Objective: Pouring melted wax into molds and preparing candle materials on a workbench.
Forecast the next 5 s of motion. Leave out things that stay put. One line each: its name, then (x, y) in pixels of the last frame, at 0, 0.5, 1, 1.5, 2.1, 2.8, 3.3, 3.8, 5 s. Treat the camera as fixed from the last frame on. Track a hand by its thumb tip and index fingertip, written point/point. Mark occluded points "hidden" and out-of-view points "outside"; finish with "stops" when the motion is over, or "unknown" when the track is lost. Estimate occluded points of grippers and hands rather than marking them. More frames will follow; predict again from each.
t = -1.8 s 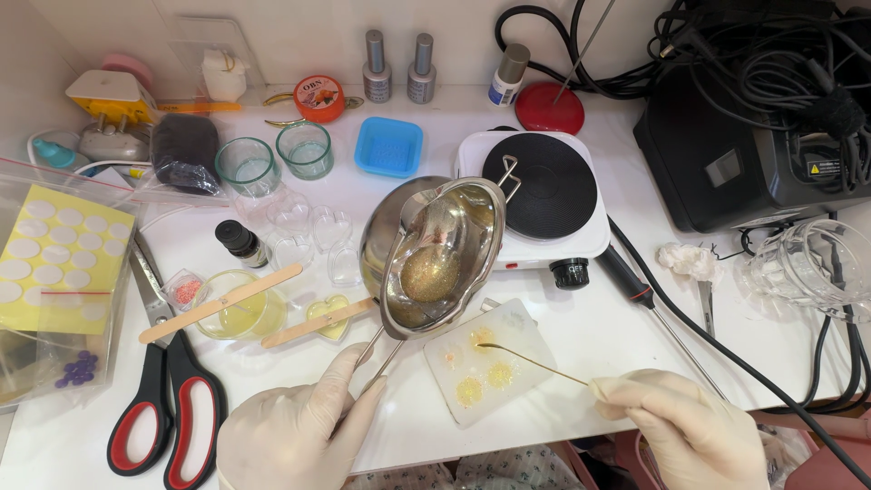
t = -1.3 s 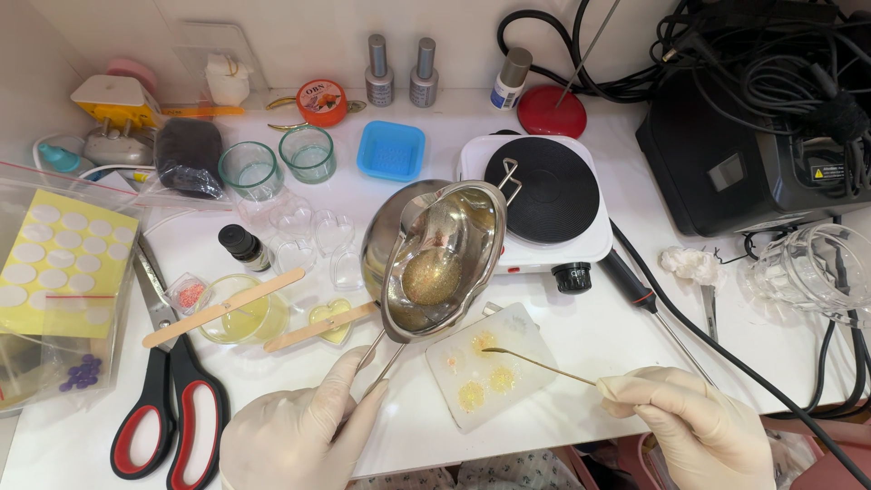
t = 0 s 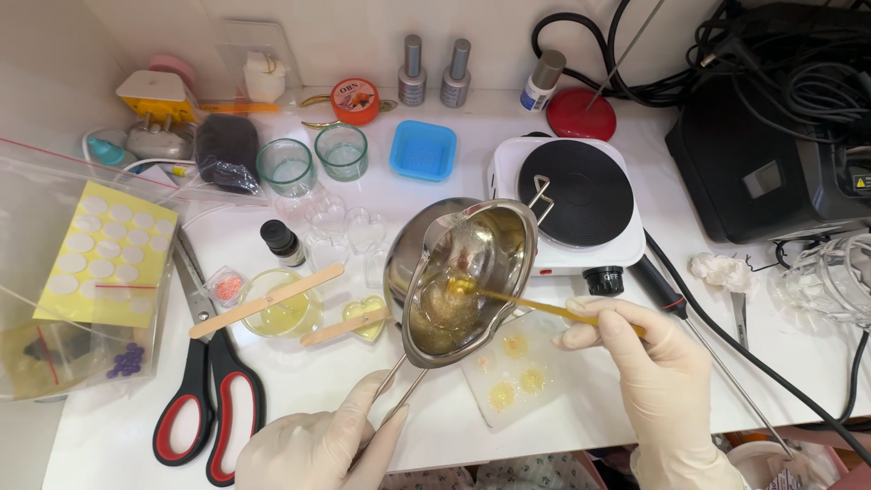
stainless steel melting pot: (461, 280) (459, 285) (466, 292) (461, 304) (463, 310) stops
long gold spoon: (544, 308) (525, 324) (537, 306) (550, 312) (548, 321) (551, 318) stops
left hand: (390, 408)/(372, 371) (383, 407)/(366, 374) (385, 417)/(366, 379) (381, 423)/(364, 387) (375, 422)/(362, 384) (372, 423)/(362, 388) (371, 420)/(360, 385) (373, 418)/(365, 380) (367, 412)/(358, 379)
right hand: (604, 317)/(585, 306) (586, 317)/(560, 315) (592, 323)/(576, 310) (605, 327)/(590, 315) (599, 338)/(583, 325) (599, 333)/(583, 320) (600, 332)/(581, 317) (597, 335)/(582, 318) (611, 319)/(587, 306)

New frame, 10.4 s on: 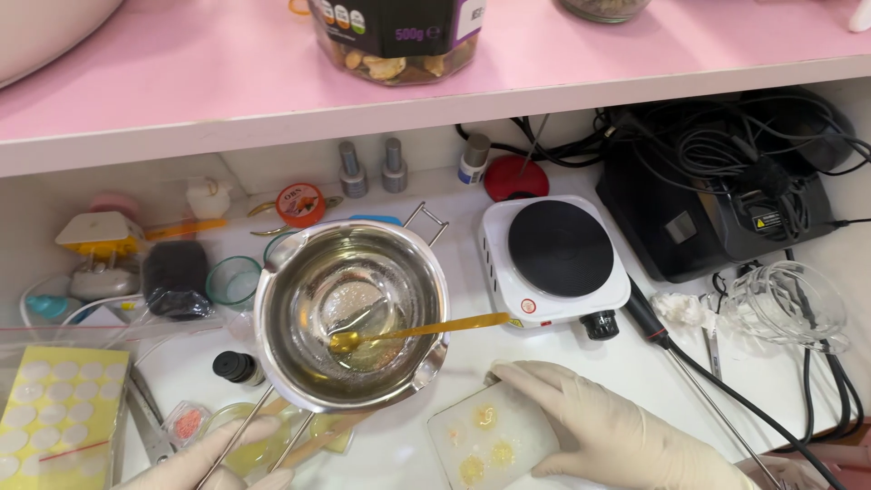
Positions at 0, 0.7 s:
translucent silicone mold: (493, 438) (468, 405)
left hand: (242, 477)/(275, 425) (279, 482)/(265, 418)
right hand: (547, 481)/(493, 371) (511, 442)/(487, 330)

